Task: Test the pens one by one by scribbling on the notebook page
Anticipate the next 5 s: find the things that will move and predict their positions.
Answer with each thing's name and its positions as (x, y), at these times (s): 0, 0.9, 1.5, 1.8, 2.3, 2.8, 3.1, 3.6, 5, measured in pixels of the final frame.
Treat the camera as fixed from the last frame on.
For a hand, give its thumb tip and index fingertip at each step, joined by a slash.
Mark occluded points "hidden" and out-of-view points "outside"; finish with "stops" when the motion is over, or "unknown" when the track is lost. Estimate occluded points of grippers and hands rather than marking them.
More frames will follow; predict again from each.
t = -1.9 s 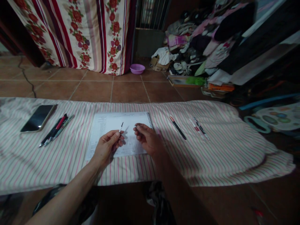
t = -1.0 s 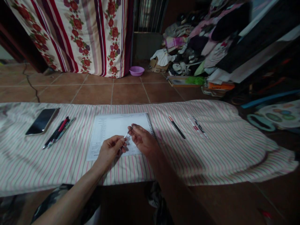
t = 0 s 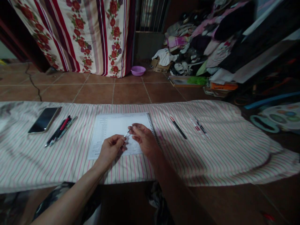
pink pen front barrel: (159, 134) (159, 134) (159, 134) (159, 134) (159, 134) (159, 134) (159, 134) (163, 134) (141, 129)
left hand: (127, 138)/(127, 141) (128, 138)/(127, 141) (128, 138)/(128, 140) (128, 137)/(127, 139) (128, 137)/(127, 139) (129, 138)/(128, 140) (129, 139)/(128, 141) (130, 140)/(129, 142) (132, 142)/(131, 145)
right hand: (133, 126)/(133, 126) (130, 130)/(128, 130) (130, 130)/(128, 126) (134, 127)/(133, 124) (136, 128)/(135, 125) (150, 124)/(150, 120) (164, 129)/(164, 128) (162, 132)/(160, 131) (140, 130)/(139, 129)

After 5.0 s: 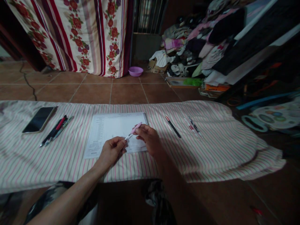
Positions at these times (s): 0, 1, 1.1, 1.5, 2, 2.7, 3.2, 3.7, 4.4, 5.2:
pink pen front barrel: (136, 128) (131, 132) (130, 133) (129, 133) (130, 132) (132, 133) (128, 133) (129, 136) (129, 135) (129, 138)
left hand: (128, 141)/(127, 143) (127, 140)/(127, 144) (127, 140)/(127, 144) (126, 141)/(126, 139) (126, 140)/(124, 135) (124, 141)/(125, 136) (124, 139)/(124, 137) (123, 141)/(123, 135) (123, 142)/(125, 138) (123, 143)/(125, 140)
right hand: (136, 129)/(135, 128) (129, 134)/(129, 132) (128, 135)/(128, 133) (128, 136)/(128, 135) (128, 136)/(129, 135) (126, 134)/(130, 138) (129, 132)/(128, 131) (131, 133)/(132, 136) (134, 132)/(130, 131) (131, 134)/(131, 136)

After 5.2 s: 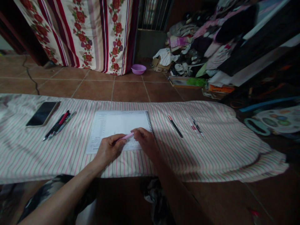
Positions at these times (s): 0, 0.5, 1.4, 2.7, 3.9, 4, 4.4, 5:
pink pen: (127, 137) (128, 139) (127, 138) (124, 135) (118, 135) (119, 134) (121, 132) (123, 135)
left hand: (125, 140)/(127, 137) (126, 142)/(128, 138) (124, 141)/(126, 137) (122, 138)/(123, 130) (111, 130)/(117, 131) (110, 131)/(117, 131) (114, 143)/(121, 131) (127, 153)/(130, 142)
right hand: (133, 131)/(133, 134) (133, 131)/(139, 141) (131, 131)/(135, 138) (131, 130)/(129, 132) (126, 130)/(122, 125) (126, 129)/(123, 124) (127, 127)/(123, 123) (123, 131)/(119, 126)

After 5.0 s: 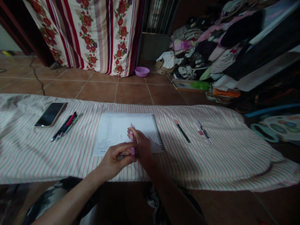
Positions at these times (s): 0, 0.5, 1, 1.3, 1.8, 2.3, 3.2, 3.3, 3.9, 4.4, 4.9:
pink pen: (132, 139) (146, 129) (148, 131) (157, 133) (153, 131) (157, 130) (220, 130) (218, 131) (209, 134) (206, 135) (206, 135)
left hand: (137, 158)/(140, 147) (136, 168)/(143, 155) (139, 171)/(146, 163) (132, 158)/(137, 156) (133, 158)/(136, 157) (132, 154)/(137, 154) (136, 157)/(138, 155) (136, 157)/(138, 155) (134, 157)/(136, 155) (124, 149)/(128, 148) (65, 126)/(70, 123)
right hand: (132, 135)/(126, 129) (143, 125)/(139, 126) (148, 125)/(144, 130) (145, 130)/(146, 132) (144, 131)/(142, 133) (148, 131)/(146, 133) (217, 138)/(219, 136) (217, 137)/(218, 136) (211, 136)/(211, 136) (205, 130)/(207, 129) (133, 135)/(131, 133)

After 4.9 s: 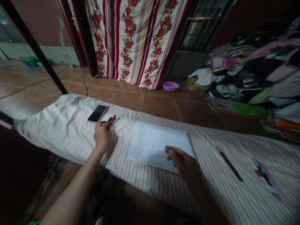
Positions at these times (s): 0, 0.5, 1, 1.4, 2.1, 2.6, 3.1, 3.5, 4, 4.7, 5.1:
red and black pen: (110, 122) (109, 121) (135, 129) (144, 140) (149, 143) (151, 145) (159, 147) (156, 150) stops
small silver pen tip: hidden hidden (141, 142) (164, 145) hidden hidden (179, 144) (172, 145) stops
left hand: (110, 126)/(112, 124) (109, 125)/(110, 124) (139, 135)/(139, 132) (155, 143)/(151, 139) (165, 145)/(161, 141) (168, 147)/(165, 142) (165, 147)/(168, 145) (163, 152)/(165, 149) (162, 151)/(164, 153) stops
right hand: (171, 151)/(167, 148) (151, 155)/(147, 155) (153, 152)/(150, 150) (158, 147)/(158, 144) (169, 144)/(167, 143) (173, 143)/(169, 144) (180, 143)/(177, 142) (173, 145)/(170, 143) (173, 145)/(169, 143) (173, 144)/(171, 141) (174, 145)/(171, 141)

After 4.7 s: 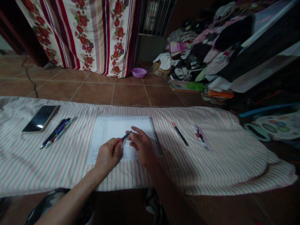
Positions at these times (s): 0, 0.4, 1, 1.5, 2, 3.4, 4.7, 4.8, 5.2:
small silver pen tip: (130, 133) (131, 134) (132, 133) (133, 133) (141, 135) (143, 136) hidden hidden hidden
right hand: (131, 133)/(131, 130) (132, 134)/(131, 129) (130, 135)/(130, 135) (135, 132)/(135, 130) (142, 138)/(139, 136) (145, 137)/(142, 134) (129, 138)/(130, 142) (128, 139)/(131, 144) (129, 140)/(127, 138)

